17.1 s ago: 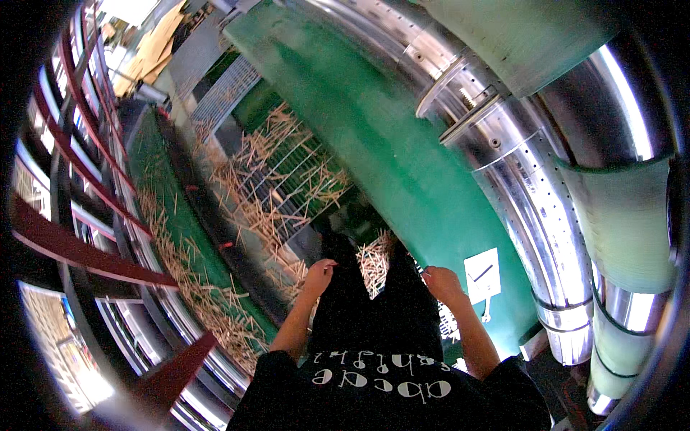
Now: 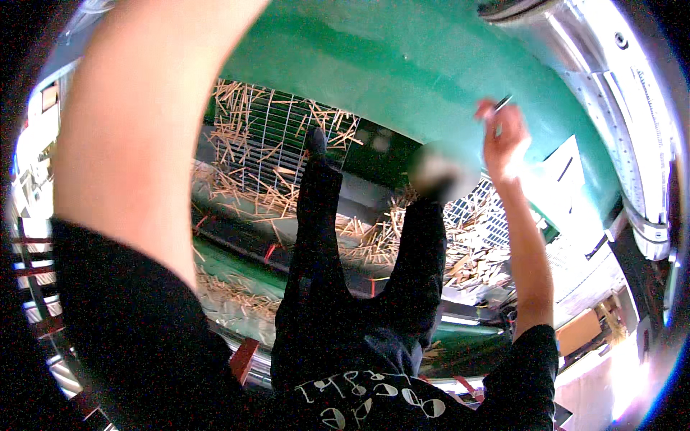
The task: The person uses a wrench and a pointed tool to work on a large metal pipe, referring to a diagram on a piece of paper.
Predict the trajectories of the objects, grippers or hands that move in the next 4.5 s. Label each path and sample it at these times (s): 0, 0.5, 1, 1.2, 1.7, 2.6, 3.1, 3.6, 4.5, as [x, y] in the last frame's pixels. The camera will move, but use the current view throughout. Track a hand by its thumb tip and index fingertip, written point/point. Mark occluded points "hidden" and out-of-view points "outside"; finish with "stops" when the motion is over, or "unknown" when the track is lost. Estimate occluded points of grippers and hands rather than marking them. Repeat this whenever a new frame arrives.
metal hex key wrench: [501, 105] [341, 166] [220, 226] [228, 181] [152, 188] [336, 75] outside outside outside
right hand: [486, 112]/[485, 113] [327, 243]/[341, 245] [210, 208]/[223, 203] [220, 171]/[231, 171] [153, 155]/[150, 165] [332, 64]/[326, 73] outside outside outside

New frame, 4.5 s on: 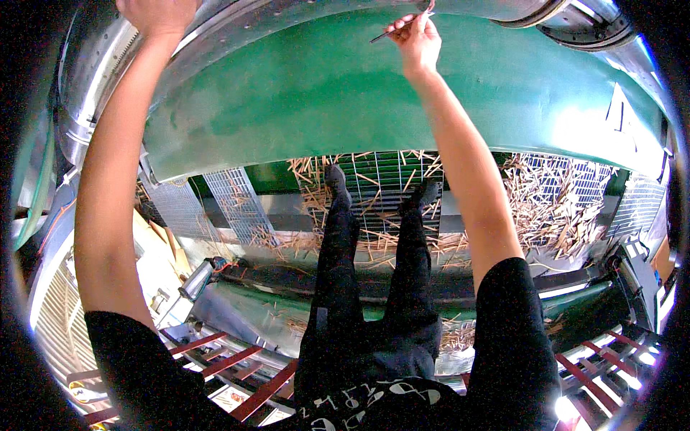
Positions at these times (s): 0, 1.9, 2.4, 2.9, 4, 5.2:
metal hex key wrench: [401, 27] [406, 12] [407, 14] [415, 15] hidden [436, 38]
right hand: [420, 13]/[400, 19] [416, 10]/[383, 32] [408, 5]/[374, 26] [419, 11]/[391, 29] [446, 95]/[441, 92] [435, 19]/[426, 25]

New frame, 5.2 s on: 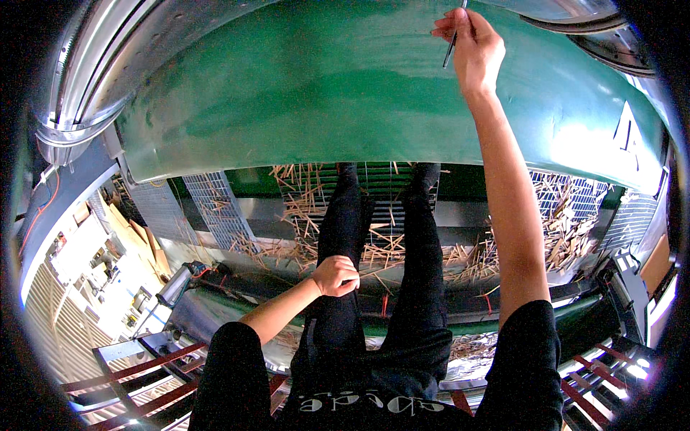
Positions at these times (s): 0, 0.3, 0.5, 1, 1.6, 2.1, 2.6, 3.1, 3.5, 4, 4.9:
metal hex key wrench: [455, 32] [443, 28] [419, 21] [488, 29] [471, 42] [456, 42] [474, 34] [492, 26] [481, 21] [496, 24] [433, 22]
left hand: [358, 284]/[353, 285] [356, 282]/[350, 284] [356, 283]/[350, 283] [358, 282]/[351, 281] [361, 280]/[353, 280] [383, 231]/[382, 231] [481, 23]/[479, 27] [490, 66]/[487, 56] [362, 295]/[367, 292] [345, 291]/[351, 292] [343, 291]/[351, 293]
right hand: [456, 10]/[443, 16] [452, 5]/[433, 12] [448, 0]/[428, 9] [484, 37]/[475, 42] [484, 20]/[466, 26] [468, 15]/[457, 27] [460, 32]/[450, 35] [493, 36]/[492, 37] [483, 31]/[478, 33] [490, 32]/[480, 31] [482, 1]/[464, 6]

